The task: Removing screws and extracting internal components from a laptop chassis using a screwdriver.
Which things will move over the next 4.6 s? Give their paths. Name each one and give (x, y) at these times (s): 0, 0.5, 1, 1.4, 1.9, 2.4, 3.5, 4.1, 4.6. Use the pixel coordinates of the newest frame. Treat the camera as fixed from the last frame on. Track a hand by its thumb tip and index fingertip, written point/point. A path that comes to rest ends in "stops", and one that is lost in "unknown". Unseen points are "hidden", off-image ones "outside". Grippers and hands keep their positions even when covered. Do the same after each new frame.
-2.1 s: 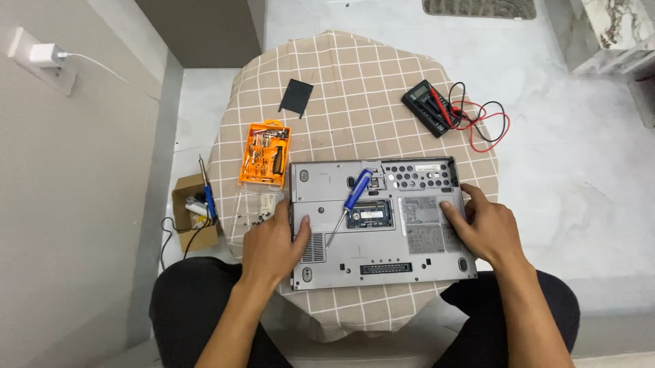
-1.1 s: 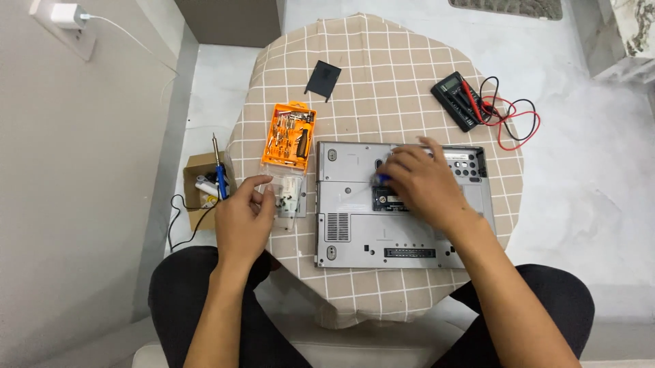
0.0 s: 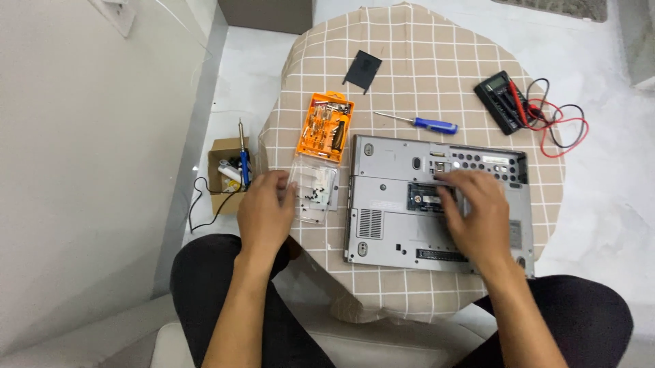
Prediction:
small gray cover plate with labels: (322, 188) (322, 188) (325, 187) (326, 208) (323, 220) (314, 233) (429, 184) (431, 158) (430, 151)
left hand: (295, 188)/(288, 178) (288, 193)/(289, 191) (275, 165)/(277, 162) (273, 175)/(275, 173) (280, 189)/(274, 174) (281, 207)/(272, 187) (432, 199)/(430, 194) (440, 157)/(435, 158) (442, 150)/(436, 139)
right hand: (440, 190)/(437, 177) (374, 242)/(369, 232) (299, 246)/(324, 203) (313, 262)/(319, 226) (320, 263)/(315, 254) (310, 257)/(321, 221) (471, 195)/(460, 172) (447, 168)/(459, 143) (444, 167)/(455, 142)

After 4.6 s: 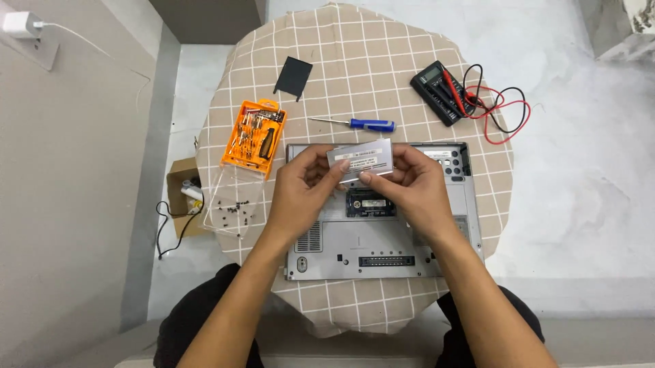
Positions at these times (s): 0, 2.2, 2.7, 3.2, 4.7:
small gray cover plate with labels: (360, 162) (282, 104) (266, 104) (304, 112) (328, 102)
left hand: (350, 165)/(345, 153) (263, 111)/(265, 106) (247, 107)/(251, 106) (281, 116)/(286, 110) (325, 158)/(335, 143)

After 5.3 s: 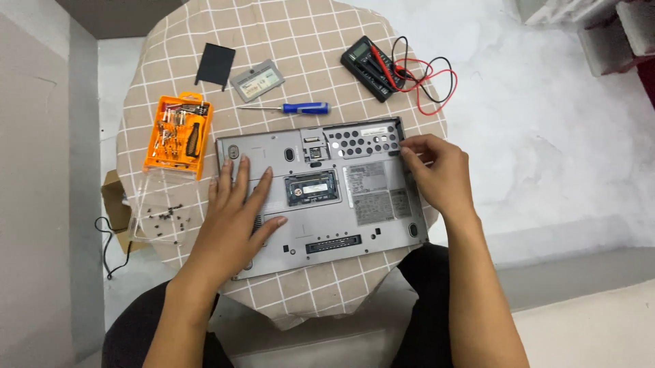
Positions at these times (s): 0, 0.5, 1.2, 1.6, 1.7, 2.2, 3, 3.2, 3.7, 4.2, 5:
blue-handled screwdriver: (292, 108) (292, 108) (343, 175) (449, 230) (476, 231) (494, 224) (486, 223) (488, 228) (485, 240) (498, 252) (490, 247)
left hand: (284, 218)/(272, 171) (252, 143)/(246, 117) (150, 161)/(151, 142) (316, 223)/(327, 209) (360, 227)/(370, 211) (450, 239)/(450, 242) (447, 240)/(450, 240) (444, 240)/(447, 238) (447, 245)/(438, 248) (493, 261)/(488, 248) (488, 260)/(480, 235)
right hand: (403, 151)/(403, 142) (334, 111)/(328, 98) (367, 153)/(359, 159) (487, 207)/(477, 209) (468, 212)/(487, 210) (468, 220)/(487, 214) (460, 225)/(478, 219) (461, 231)/(476, 224) (477, 243)/(489, 243) (488, 263)/(511, 231) (488, 256)/(509, 235)

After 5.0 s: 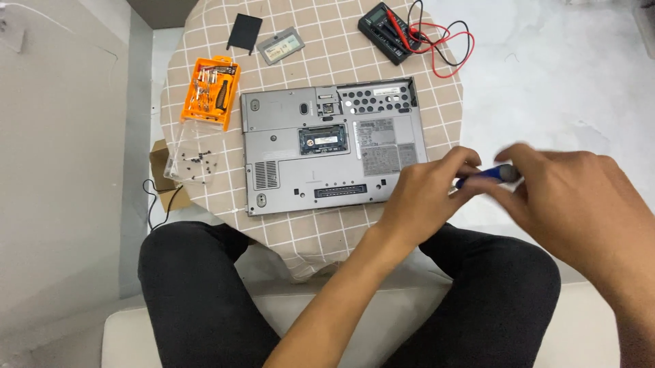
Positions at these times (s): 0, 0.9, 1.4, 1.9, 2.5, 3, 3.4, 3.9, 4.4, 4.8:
blue-handled screwdriver: (483, 177) (469, 186) (466, 187) (459, 181) (467, 185) (468, 177) (479, 176) (485, 177) (396, 112) (385, 93)
left hand: (482, 192)/(474, 166) (476, 197)/(491, 149) (474, 203)/(484, 143) (463, 196)/(483, 148) (471, 199)/(473, 161) (471, 208)/(468, 170) (420, 194)/(425, 178) (409, 191)/(409, 190) (168, 130)/(172, 125) (176, 130)/(175, 125)
right hand: (482, 187)/(505, 169) (487, 191)/(482, 191) (493, 193)/(469, 177) (520, 192)/(467, 181) (478, 188)/(491, 175) (478, 183)/(492, 172) (500, 184)/(501, 165) (512, 181)/(513, 159) (419, 117)/(418, 109) (411, 101)/(409, 98)

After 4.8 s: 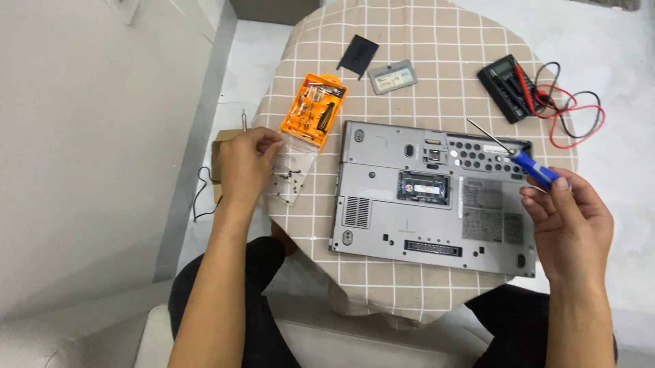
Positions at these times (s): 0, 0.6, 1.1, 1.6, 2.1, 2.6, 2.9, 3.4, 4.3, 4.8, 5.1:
blue-handled screwdriver: (523, 162) (562, 170) (620, 185) (562, 156) (552, 163) (572, 162) (589, 168) (593, 165) (565, 155) stops
gray laptop: (433, 196) (433, 196) (433, 196) (436, 193) (432, 196) (440, 189) (444, 189) (446, 190) (442, 190) stops
left hand: (280, 144)/(281, 139) (278, 140)/(278, 138) (372, 132)/(369, 116) (394, 116)/(394, 113) (397, 111)/(396, 118) (373, 90)/(378, 98) (344, 88)/(376, 107) (352, 98)/(372, 106) (344, 102)/(365, 105) (353, 131)/(343, 109) (351, 139)/(346, 109)
right hand: (558, 181)/(552, 175) (613, 189)/(594, 184) (628, 145)/(612, 157) (531, 152)/(538, 159) (531, 160)/(538, 164) (554, 151)/(559, 154) (568, 151)/(570, 153) (570, 155)/(576, 151) (550, 145)/(548, 147) (544, 145)/(543, 154) (545, 145)/(545, 158)

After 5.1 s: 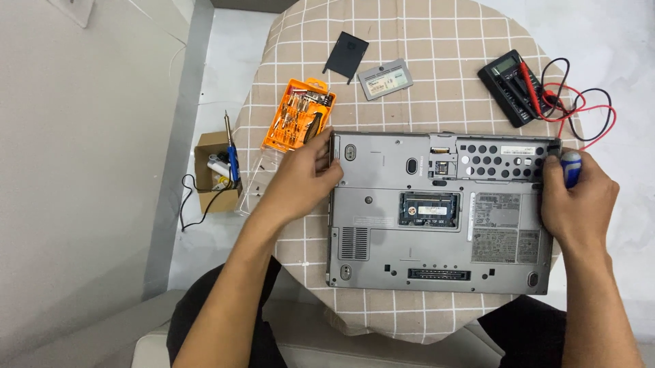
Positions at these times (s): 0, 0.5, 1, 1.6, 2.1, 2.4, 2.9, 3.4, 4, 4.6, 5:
blue-handled screwdriver: (570, 170) (565, 168) (558, 170) (550, 174) (568, 178) (575, 186) stops
gray laptop: (440, 214) (438, 212) (437, 216) (436, 220) (457, 228) (466, 238) (465, 242) stops
left hand: (340, 165)/(333, 127) (336, 163)/(331, 154) (331, 168)/(326, 162) (332, 169)/(326, 160) (354, 172)/(343, 166) (365, 180)/(355, 173) (361, 188)/(358, 181) (360, 190)/(359, 187) (362, 186)/(359, 176) stops
right hand: (553, 157)/(552, 171) (549, 158)/(548, 168) (542, 163)/(543, 177) (536, 166)/(542, 182) (554, 173)/(564, 183) (559, 177)/(570, 191) (555, 179)/(568, 195) stops

